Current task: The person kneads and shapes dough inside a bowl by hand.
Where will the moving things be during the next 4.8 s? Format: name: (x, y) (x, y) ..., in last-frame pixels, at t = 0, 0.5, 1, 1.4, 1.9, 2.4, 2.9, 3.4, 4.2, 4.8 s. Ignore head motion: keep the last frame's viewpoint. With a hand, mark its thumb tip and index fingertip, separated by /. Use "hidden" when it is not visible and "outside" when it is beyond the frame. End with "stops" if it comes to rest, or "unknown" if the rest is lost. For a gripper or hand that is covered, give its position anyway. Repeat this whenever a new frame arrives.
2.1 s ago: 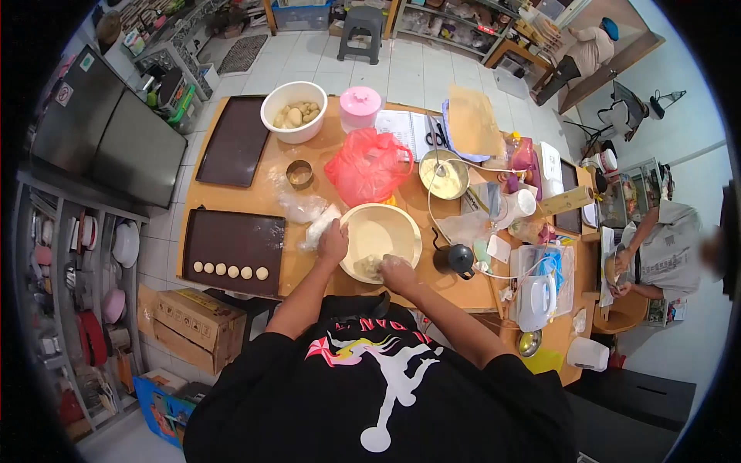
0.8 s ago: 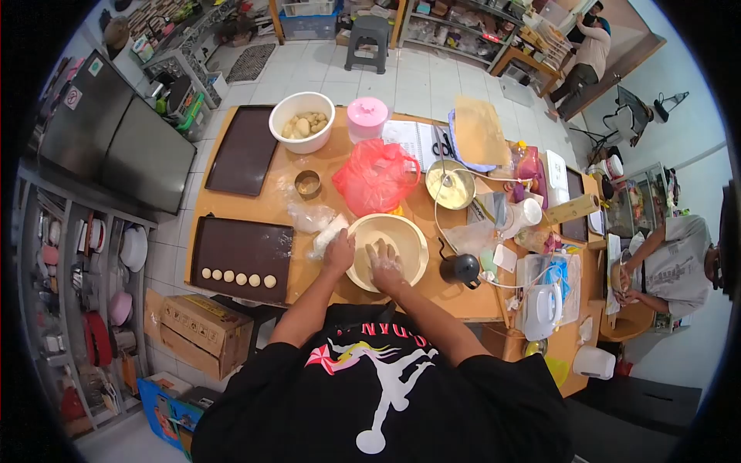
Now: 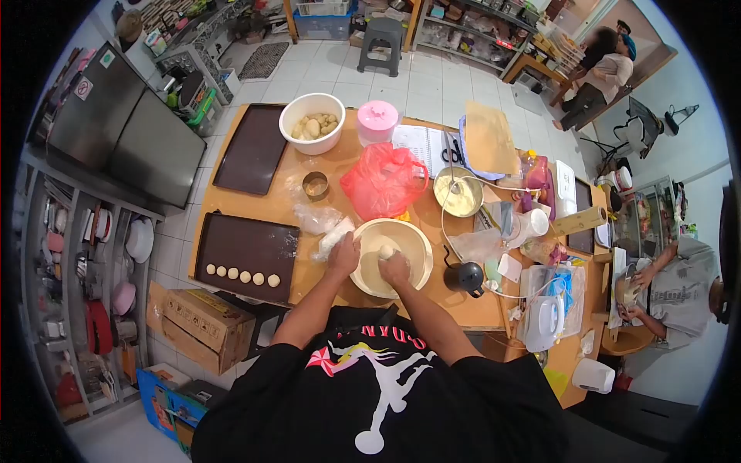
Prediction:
lump of pale dough: (387, 253) (389, 249) (391, 269) (386, 261) (386, 254) (391, 255) (393, 262) (398, 258) (394, 252) (390, 255)
right hand: (380, 260)/(390, 254) (387, 253)/(402, 248) (387, 275)/(398, 256) (382, 270)/(397, 245) (383, 265)/(395, 251) (386, 264)/(394, 256) (386, 273)/(401, 239) (390, 257)/(397, 249) (379, 245)/(393, 236) (386, 258)/(385, 252)

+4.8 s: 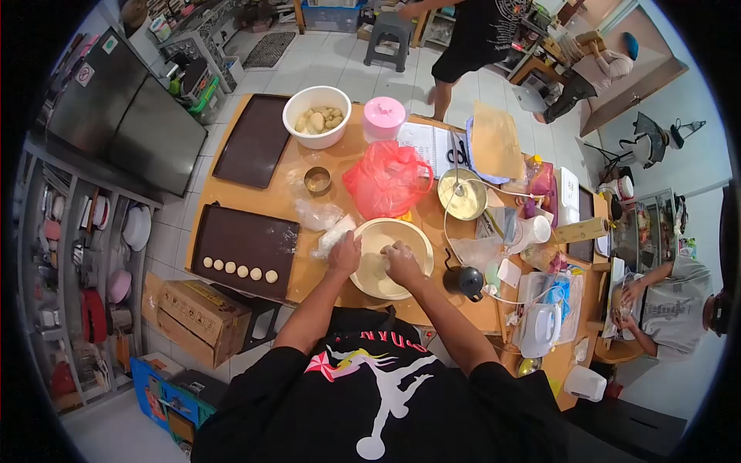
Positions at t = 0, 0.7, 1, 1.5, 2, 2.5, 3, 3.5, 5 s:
lump of pale dough: (391, 256) (380, 258) (392, 255) (388, 256) (388, 272) (390, 284) (387, 281) (389, 284) (362, 261)
cream plastic mixing bowl: (390, 258) (390, 258) (391, 258) (389, 259) (388, 263) (389, 262) (384, 264) (376, 272) (369, 275)
left hand: (360, 239)/(352, 240) (361, 239)/(353, 239) (359, 239)/(352, 238) (358, 242)/(352, 239) (357, 245)/(349, 243) (356, 244)/(349, 244) (349, 252)/(343, 250) (340, 268)/(332, 267) (333, 280)/(328, 283)
right hand: (387, 259)/(386, 253) (373, 260)/(381, 255) (393, 236)/(386, 240) (384, 255)/(382, 241) (381, 278)/(386, 261) (389, 291)/(398, 279) (382, 289)/(397, 279) (388, 285)/(395, 278) (355, 259)/(364, 250)

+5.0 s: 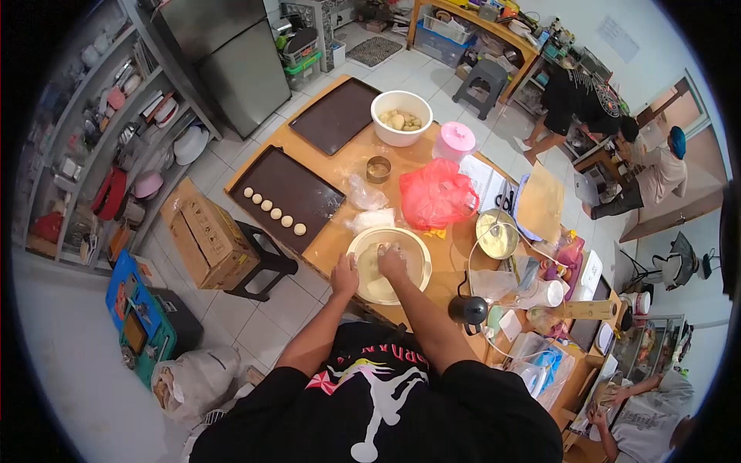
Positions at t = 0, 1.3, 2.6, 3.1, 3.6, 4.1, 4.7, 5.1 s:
lump of pale dough: (387, 252) (380, 269) (381, 282) (379, 287) (406, 269) (402, 285) (399, 261) (401, 264)
left hand: (354, 255)/(348, 257) (352, 254)/(345, 257) (352, 253)/(344, 254) (353, 253)/(346, 254) (362, 248)/(357, 242) (371, 246)/(365, 242) (371, 250)/(365, 245) (375, 243)/(371, 237)
right hand: (382, 247)/(392, 244) (375, 265)/(385, 271) (372, 291)/(383, 275) (370, 290)/(385, 279) (396, 273)/(412, 256) (395, 288)/(404, 274) (394, 265)/(404, 263) (395, 266)/(413, 258)

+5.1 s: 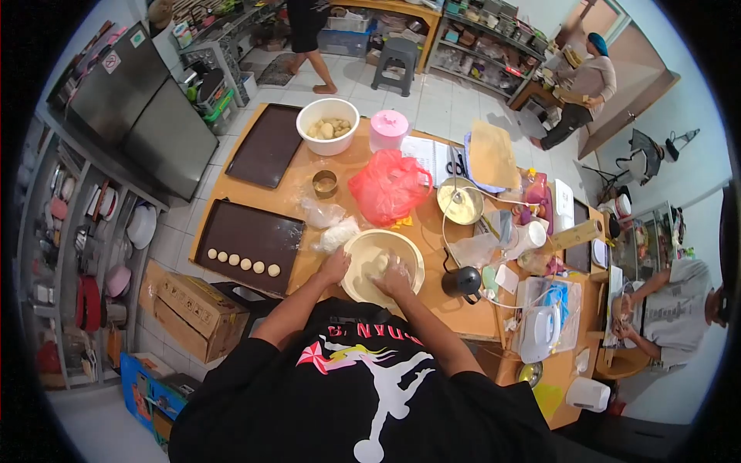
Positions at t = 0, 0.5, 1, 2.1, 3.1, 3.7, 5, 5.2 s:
lump of pale dough: (381, 265) (389, 273) (390, 278) (380, 276) (391, 270) (392, 271) (394, 266) (396, 274)
right hand: (376, 270)/(390, 255) (386, 274)/(386, 256) (391, 279)/(396, 250) (376, 282)/(384, 269) (375, 273)/(386, 254) (381, 279)/(387, 260) (394, 276)/(388, 263) (389, 287)/(389, 275)

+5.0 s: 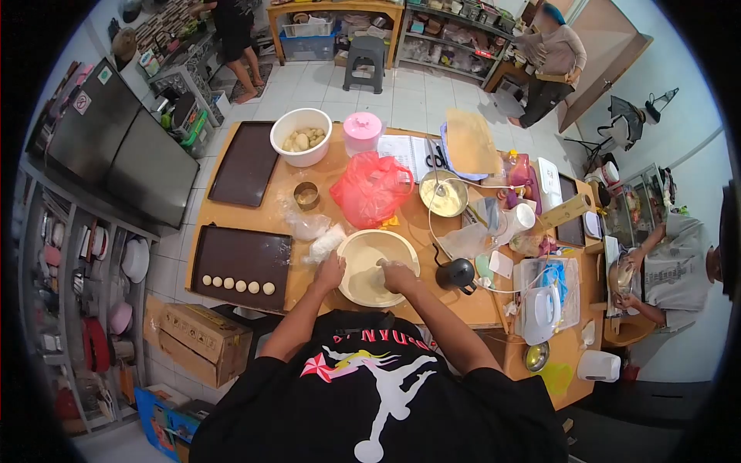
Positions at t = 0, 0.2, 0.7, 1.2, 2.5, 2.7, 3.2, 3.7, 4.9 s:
lump of pale dough: (386, 269) (388, 277) (373, 280) (383, 270) (374, 271) (375, 272) (373, 276) (379, 282) (376, 276)
right hand: (387, 279)/(380, 266) (383, 290)/(381, 278) (366, 292)/(367, 278) (376, 276)/(379, 262) (386, 266)/(385, 268) (386, 267)/(388, 257) (367, 289)/(368, 274) (382, 289)/(383, 275) (372, 278)/(369, 266)

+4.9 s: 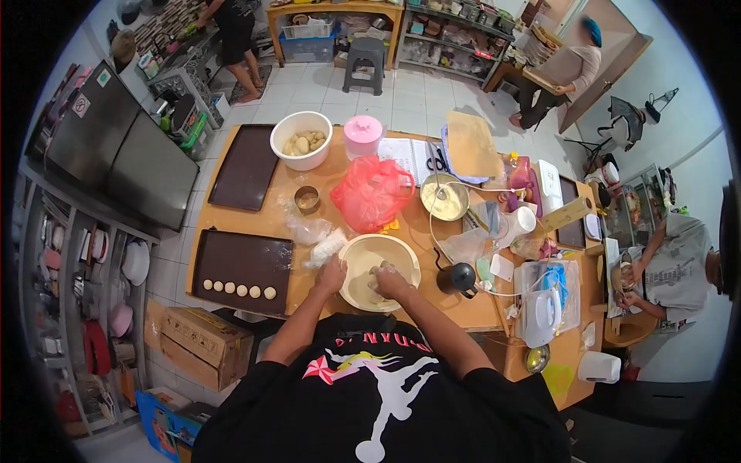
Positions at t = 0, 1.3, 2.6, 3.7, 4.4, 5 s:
lump of pale dough: (377, 280) (375, 277) (393, 284) (385, 292) (377, 283) (382, 275)
right hand: (373, 283)/(371, 271) (376, 286)/(376, 285) (386, 288)/(387, 286) (382, 295)/(381, 293) (381, 283)/(384, 277) (377, 278)/(381, 261)

